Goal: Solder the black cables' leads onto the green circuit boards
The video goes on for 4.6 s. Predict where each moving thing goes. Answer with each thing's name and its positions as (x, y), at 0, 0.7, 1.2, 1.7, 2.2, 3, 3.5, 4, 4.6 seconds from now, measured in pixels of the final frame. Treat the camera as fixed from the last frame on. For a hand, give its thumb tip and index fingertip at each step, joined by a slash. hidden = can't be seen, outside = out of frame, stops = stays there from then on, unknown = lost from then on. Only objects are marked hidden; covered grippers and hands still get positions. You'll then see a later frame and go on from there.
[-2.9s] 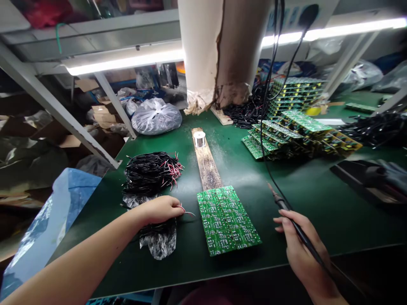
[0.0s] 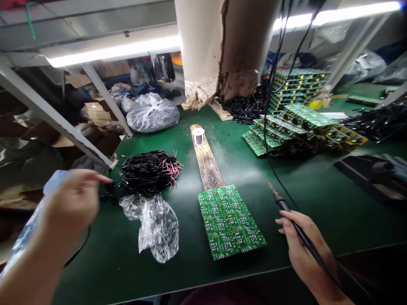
black soldering iron: (298, 229) (296, 228) (299, 231) (266, 236) (266, 239) (227, 237) (226, 235) (217, 242) (257, 189)
small bunch of black cables: hidden (132, 205) (140, 216) (150, 229) (152, 230) (152, 237) (148, 238) (149, 239) (156, 235)
right hand: (286, 224)/(282, 214) (286, 224)/(282, 214) (286, 225)/(282, 215) (255, 248)/(259, 230) (247, 254)/(253, 232) (221, 239)/(213, 229) (215, 240)/(209, 228) (212, 248)/(204, 238) (245, 186)/(240, 184)

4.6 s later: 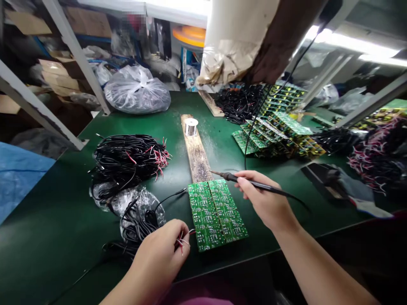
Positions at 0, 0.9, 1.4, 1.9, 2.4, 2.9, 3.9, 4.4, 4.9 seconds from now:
black soldering iron: (251, 183) (245, 179) (293, 273) (285, 295) (275, 288) (273, 289) (278, 291) (251, 269) (272, 293)
small bunch of black cables: (139, 229) (145, 229) (149, 229) (146, 233) stops
right hand: (240, 180)/(235, 178) (237, 179)/(232, 173) (276, 270)/(272, 253) (262, 280)/(256, 272) (255, 278)/(250, 268) (255, 280)/(248, 271) (265, 283)/(258, 274) (233, 258)/(231, 249) (258, 286)/(253, 275)

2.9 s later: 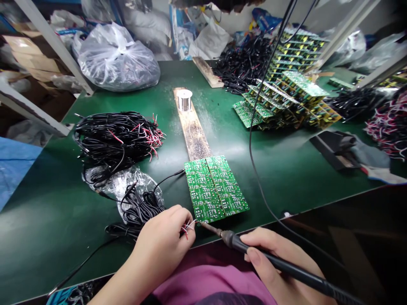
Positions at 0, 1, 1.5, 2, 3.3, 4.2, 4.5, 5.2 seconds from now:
black soldering iron: (272, 258) (279, 260) (249, 242) (271, 262) (274, 256) (232, 238) (221, 232) (218, 240)
left hand: (189, 224)/(189, 230) (189, 225)/(189, 229) (192, 225)/(193, 227) (186, 226)/(188, 230) (186, 226)/(189, 230) (190, 230)/(193, 235) (189, 234)/(196, 240) (193, 233)/(197, 234)
right hand: (253, 250)/(247, 242) (264, 253)/(257, 245) (230, 231)/(227, 224) (256, 256)/(251, 246) (264, 253)/(256, 242) (218, 230)/(211, 221) (210, 227)/(202, 216) (214, 235)/(201, 220)

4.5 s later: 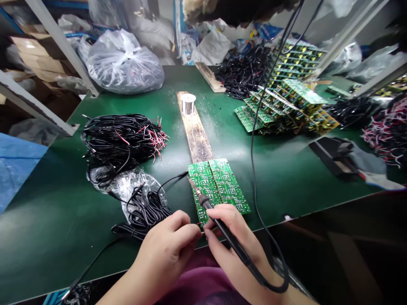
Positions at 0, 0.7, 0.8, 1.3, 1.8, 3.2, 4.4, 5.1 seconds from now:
black soldering iron: (226, 232) (222, 240) (219, 242) (220, 243) hidden (280, 250) (215, 211) (217, 209)
small bunch of black cables: (145, 214) (147, 215) (147, 215) (149, 213) (149, 213) (149, 215) (140, 206) (141, 206)
left hand: (193, 234)/(199, 240) (197, 234)/(201, 235) (196, 234)/(199, 237) (195, 232)/(198, 234) (195, 227)/(198, 232) (195, 227)/(198, 231) (189, 215)/(189, 224) (187, 226)/(193, 206)
right hand: (214, 228)/(207, 216) (218, 236)/(206, 221) (216, 240)/(203, 225) (216, 236)/(204, 222) unknown

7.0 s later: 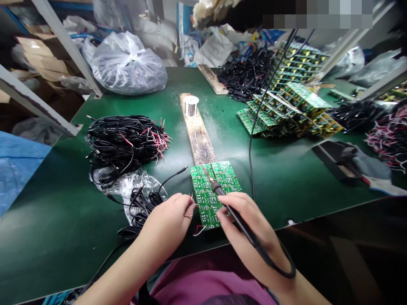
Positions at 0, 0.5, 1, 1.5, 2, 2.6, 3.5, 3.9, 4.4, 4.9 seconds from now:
black soldering iron: (237, 217) (264, 240) (263, 241) (273, 240) (277, 241) (275, 234) (265, 245) (269, 237) (272, 229) (274, 227)
right hand: (224, 214)/(217, 201) (247, 236)/(242, 226) (249, 237)/(243, 227) (258, 232)/(250, 221) (258, 235)/(252, 221) (257, 226)/(248, 220) (249, 237)/(240, 227) (251, 232)/(243, 219) (250, 223)/(242, 217) (253, 222)/(245, 216)

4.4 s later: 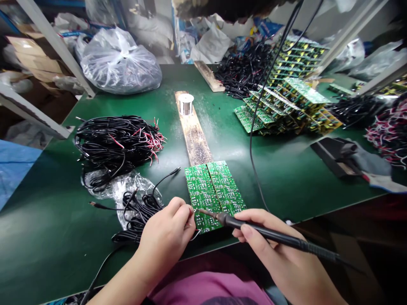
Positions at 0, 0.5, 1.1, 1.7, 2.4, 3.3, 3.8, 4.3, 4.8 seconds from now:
black soldering iron: (267, 234) (269, 233) (271, 237) (276, 238) (240, 210) (203, 205) (205, 205) (245, 205) (252, 207)
small bunch of black cables: (137, 216) (137, 215) (137, 216) (137, 215) (132, 204) (128, 198) (128, 198) (129, 203) (131, 203)
left hand: (190, 215)/(191, 218) (190, 215)/(190, 219) (189, 215)/(190, 219) (190, 215)/(190, 219) (190, 203)/(189, 208) (184, 204)/(186, 210) (184, 204)/(184, 212) (186, 195)/(187, 200) (185, 195)/(185, 201)
right hand: (245, 227)/(236, 221) (248, 226)/(240, 220) (249, 228)/(239, 221) (251, 229)/(243, 221) (220, 203)/(216, 190) (197, 203)/(184, 189) (199, 203)/(188, 190) (227, 202)/(223, 190) (234, 199)/(228, 197)

